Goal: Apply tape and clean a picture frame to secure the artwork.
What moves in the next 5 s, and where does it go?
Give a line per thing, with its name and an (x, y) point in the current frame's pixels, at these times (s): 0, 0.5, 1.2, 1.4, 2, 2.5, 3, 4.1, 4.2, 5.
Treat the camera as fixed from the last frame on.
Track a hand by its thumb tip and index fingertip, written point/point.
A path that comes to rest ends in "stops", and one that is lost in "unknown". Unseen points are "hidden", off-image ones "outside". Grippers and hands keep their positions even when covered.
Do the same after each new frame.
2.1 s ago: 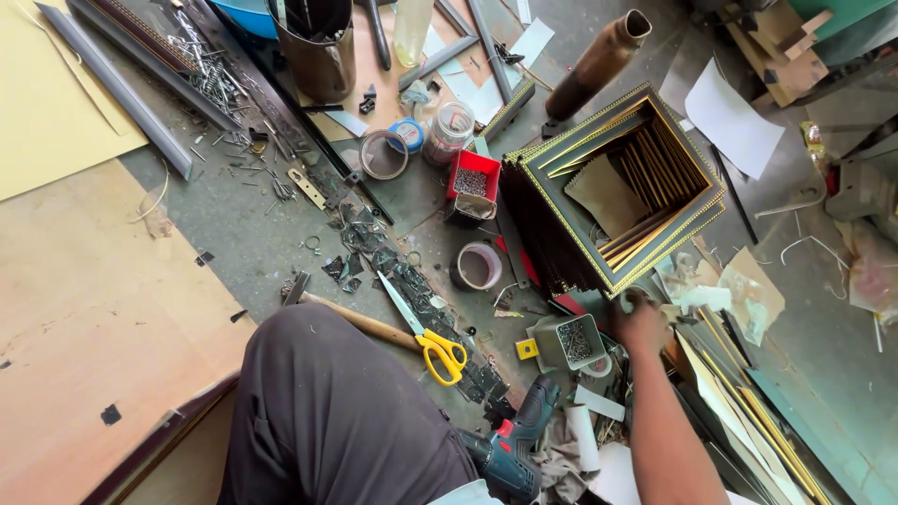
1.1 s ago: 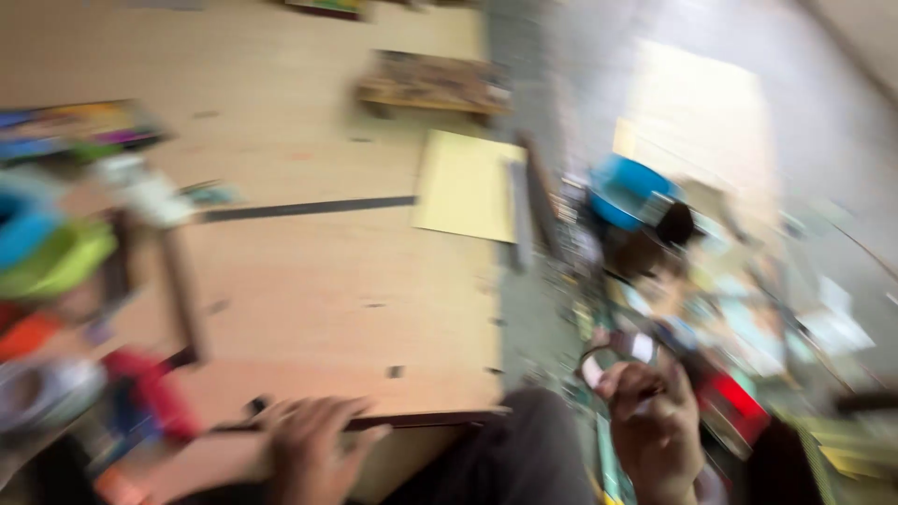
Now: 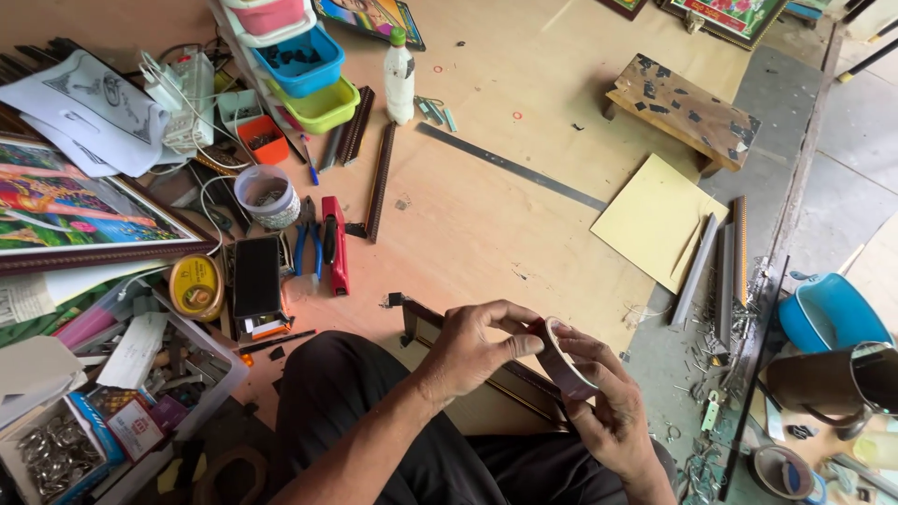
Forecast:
maroon tape roll: (565, 359) (550, 358) (540, 377) (533, 374) hidden hidden hidden hidden hidden (709, 449)
dark brown picture frame with board backing: (494, 396) (494, 396) (477, 385) (477, 383) (472, 388) (474, 383) (476, 384) (480, 382) (484, 380) (532, 382)
left hand: (544, 347)/(541, 326) (458, 291)/(454, 287) (409, 289)/(410, 294) (411, 289)/(414, 295) (413, 290)/(416, 298) (410, 289)/(421, 297) (410, 300)/(422, 296) (428, 303)/(399, 275) (454, 317)/(432, 282) (474, 354)/(484, 301)
right hand: (572, 400)/(552, 370) (546, 388)/(554, 362) (530, 374)/(532, 342) (522, 369)/(520, 346) (506, 360)/(509, 348) (499, 347)/(510, 350) (504, 348)/(513, 353) (507, 342)/(518, 347) (510, 340)/(522, 345) (676, 447)/(679, 426)

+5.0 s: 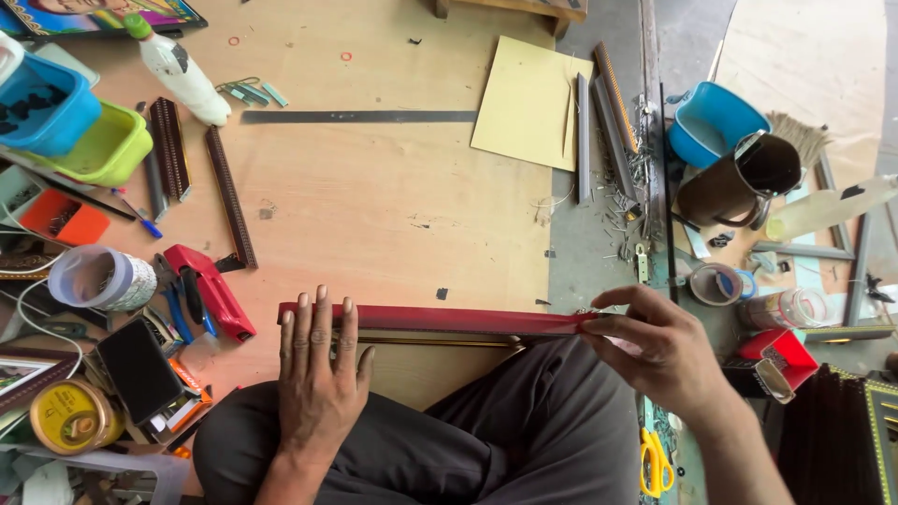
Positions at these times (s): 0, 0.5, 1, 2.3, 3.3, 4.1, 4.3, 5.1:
maroon tape roll: (617, 334) (605, 332) (596, 327) (628, 343) (614, 339) (620, 333) stops
left hand: (373, 350)/(346, 299) (377, 352)/(358, 301) (508, 360)/(508, 305) (305, 311)/(250, 293) (311, 300)/(317, 313) (309, 298)/(315, 315) (308, 296)/(313, 313) (308, 304)/(311, 321)
right hand: (589, 345)/(584, 326) (584, 343)/(582, 328) (575, 332)/(577, 318) (583, 341)/(586, 330) (555, 342)/(562, 325) (506, 334)/(506, 316) (484, 330)/(487, 317) (433, 391)/(406, 282)

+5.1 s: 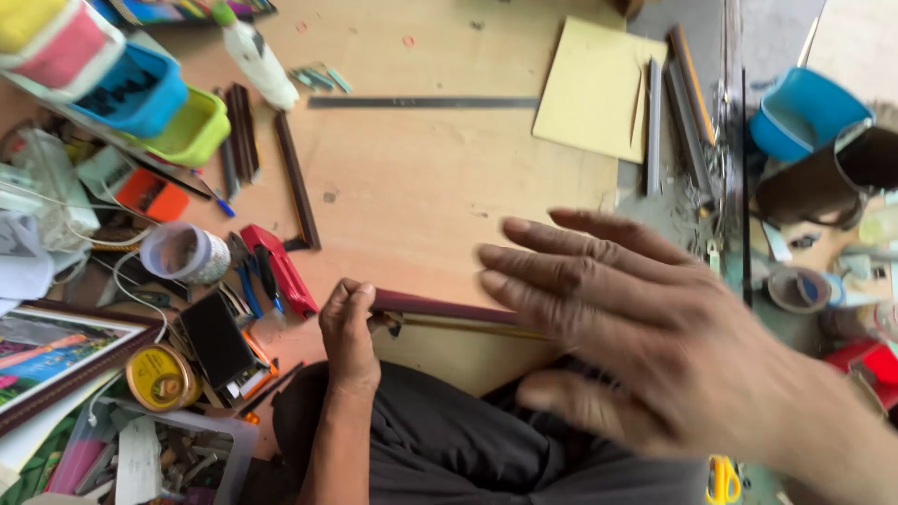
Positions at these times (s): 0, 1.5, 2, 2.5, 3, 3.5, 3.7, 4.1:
dark brown picture frame with board backing: (484, 345) (491, 343) (496, 339) (481, 343) (458, 338) (460, 339) (458, 343) (453, 342)
left hand: (369, 285)/(371, 302) (370, 284)/(374, 293) (375, 287)/(379, 297) (367, 287)/(371, 301) (367, 281)/(371, 299) (366, 280)/(373, 297) (362, 280)/(373, 282) (351, 284)/(370, 255)

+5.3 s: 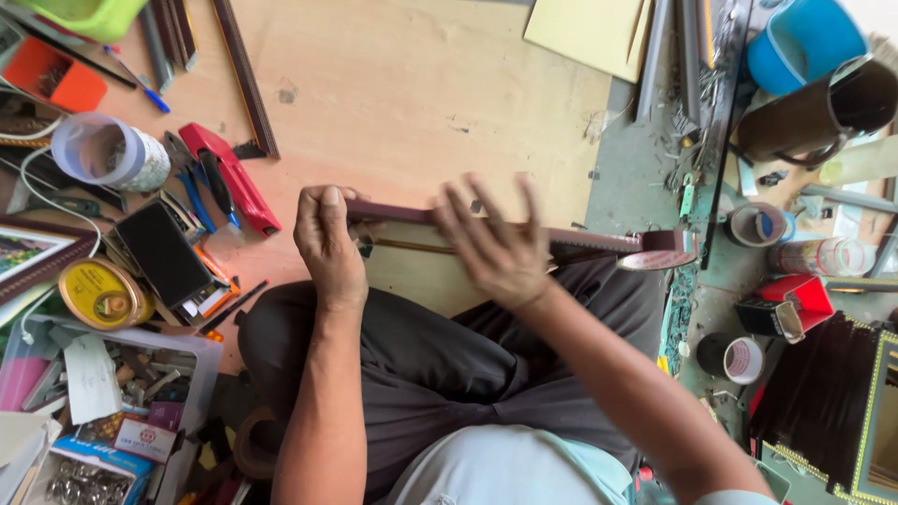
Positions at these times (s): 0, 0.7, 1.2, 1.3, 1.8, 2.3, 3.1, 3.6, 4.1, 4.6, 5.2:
maroon tape roll: (658, 251) (652, 239) (641, 231) (619, 229) (652, 169) (389, 136) hidden hidden hidden hidden (536, 214)
dark brown picture frame with board backing: (470, 255) (474, 252) (499, 246) (473, 248) (526, 231) (473, 248) (453, 249) (448, 250) (443, 244) (442, 250) (445, 253)
left hand: (327, 191)/(347, 198) (318, 205)/(326, 203) unknown
right hand: (447, 225)/(436, 195) (606, 247)/(642, 214) (606, 244)/(641, 212) (598, 250)/(638, 212) (669, 202)/(661, 188) (403, 199)/(445, 185) (483, 219)/(473, 191) (468, 226)/(410, 194) (468, 227)/(414, 193) (465, 233)/(423, 191) (513, 240)/(481, 215)

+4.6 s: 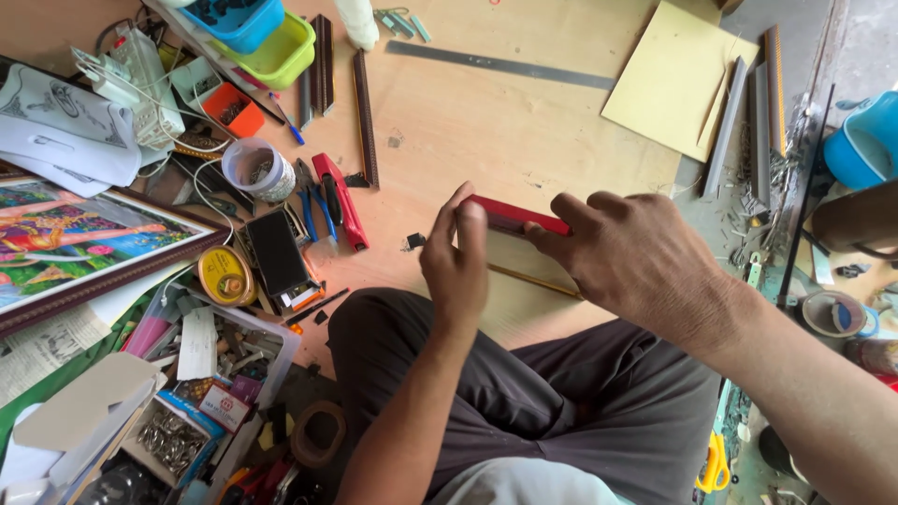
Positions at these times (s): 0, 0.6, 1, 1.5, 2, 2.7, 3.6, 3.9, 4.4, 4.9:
maroon tape roll: hidden (652, 267) (809, 293) (804, 306) (803, 295) (755, 299) (769, 295) (764, 285) (746, 283) (743, 280)
dark brown picture frame with board backing: (533, 275) (535, 279) (576, 284) (574, 284) (580, 268) (560, 265) (561, 278) (571, 274) (560, 279) (564, 268)
left hand: (477, 209)/(466, 184) (525, 252)/(523, 215) (535, 253)/(527, 214) (531, 258)/(529, 224) (597, 282)/(600, 232) (658, 311)/(711, 278) (478, 225)/(478, 217) (482, 208)/(488, 221) (480, 203)/(475, 227) (487, 189)/(475, 221)
right hand: (560, 258)/(528, 222) (604, 264)/(579, 242) (727, 307)/(729, 287) (717, 317)/(727, 305) (714, 301)/(729, 291) (691, 301)/(723, 274) (684, 293)/(695, 275) (667, 292)/(672, 267) (661, 282)/(676, 263) (657, 269)/(665, 256)

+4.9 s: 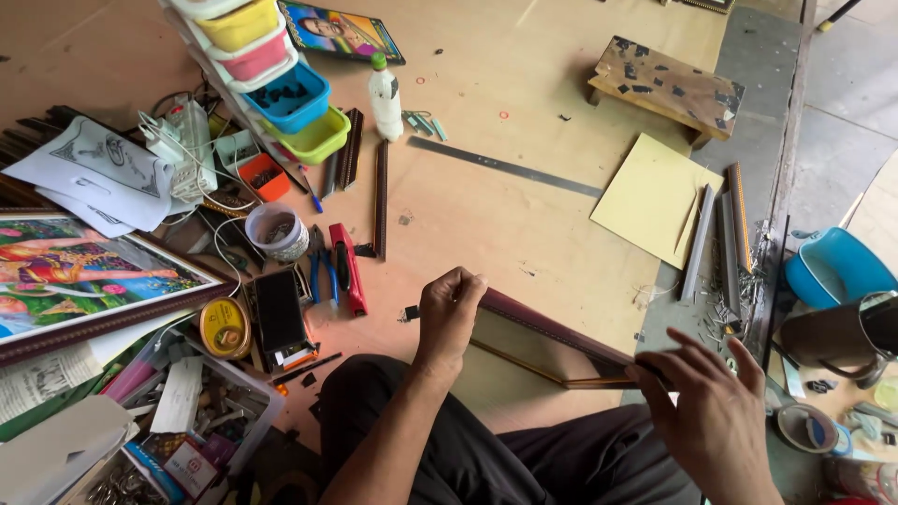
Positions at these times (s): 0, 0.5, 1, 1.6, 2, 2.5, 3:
dark brown picture frame with board backing: (547, 358) (540, 347) (546, 348) (548, 346) (542, 341) (549, 338) (550, 345)
left hand: (482, 276)/(469, 304) (476, 269)/(468, 299) (472, 268)/(482, 283) (462, 267)/(483, 238) (467, 268)/(480, 236) (471, 267)/(488, 243) (461, 263)/(481, 281)
right hand: (633, 369)/(641, 357) (597, 345)/(599, 337) (565, 332)/(565, 318) (511, 305)/(512, 294) (499, 297)/(491, 282) (493, 290)/(486, 275) (496, 302)/(491, 264)

